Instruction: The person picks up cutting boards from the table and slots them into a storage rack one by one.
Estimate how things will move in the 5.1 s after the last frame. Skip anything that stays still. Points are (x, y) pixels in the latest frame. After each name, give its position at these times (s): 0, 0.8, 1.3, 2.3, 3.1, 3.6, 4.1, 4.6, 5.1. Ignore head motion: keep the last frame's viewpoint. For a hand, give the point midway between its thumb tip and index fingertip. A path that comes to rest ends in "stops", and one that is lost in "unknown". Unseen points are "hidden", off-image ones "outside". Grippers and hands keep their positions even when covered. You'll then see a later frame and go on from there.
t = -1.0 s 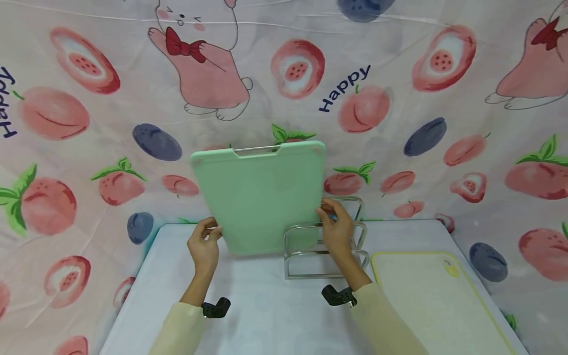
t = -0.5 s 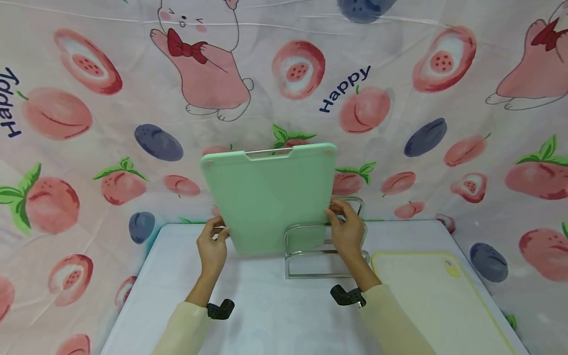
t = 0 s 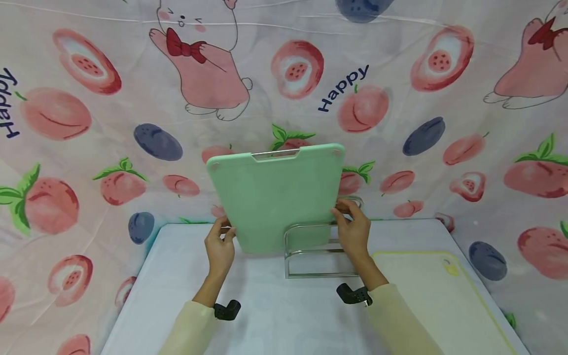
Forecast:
green cutting board: (280, 200) (293, 199) (301, 198) (318, 197) (327, 198) (329, 196) (328, 193) stops
left hand: (237, 223) (249, 221) (255, 220) (269, 218) (276, 217) (278, 215) (278, 213) stops
right hand: (335, 205) (348, 205) (354, 205) (370, 205) (376, 206) (378, 205) (378, 202) stops

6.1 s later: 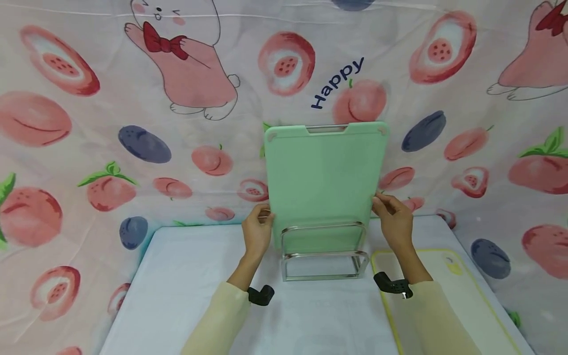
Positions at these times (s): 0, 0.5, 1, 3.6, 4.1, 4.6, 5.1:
white cutting board with yellow rim: (446, 306) (446, 306) (446, 306) (440, 313) (453, 313) (462, 312) (468, 306)
left hand: (275, 210) (273, 220) (314, 255) (398, 336) (400, 329) (401, 316) (405, 310)
right hand: (375, 197) (390, 213) (439, 245) unknown

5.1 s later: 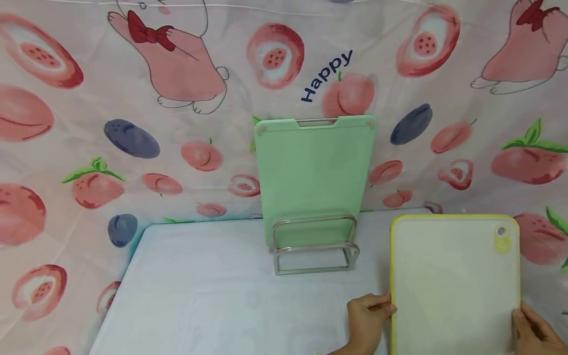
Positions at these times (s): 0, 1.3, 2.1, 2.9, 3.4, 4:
white cutting board with yellow rim: (454, 294) (464, 280) (460, 261) (462, 231) (459, 223) (438, 216)
left hand: (395, 300) (393, 281) (386, 260) (385, 230) (380, 220) (361, 219)
right hand: (525, 303) (531, 295) (522, 281) (522, 260) (517, 247) (488, 238)

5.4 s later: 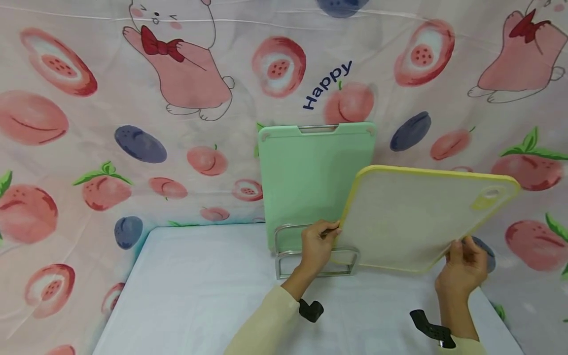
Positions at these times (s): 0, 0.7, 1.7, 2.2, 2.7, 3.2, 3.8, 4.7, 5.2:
white cutting board with yellow rim: (410, 219) (390, 213) (369, 211) (364, 212) (351, 211) (340, 212) (327, 213) (324, 212) (322, 211)
left hand: (342, 226) (326, 226) (307, 223) (302, 223) (292, 225) (282, 225) (271, 227) (266, 226) (264, 225)
right hand: (460, 237) (440, 226) (419, 226) (414, 226) (403, 223) (393, 222) (381, 222) (375, 221) (373, 221)

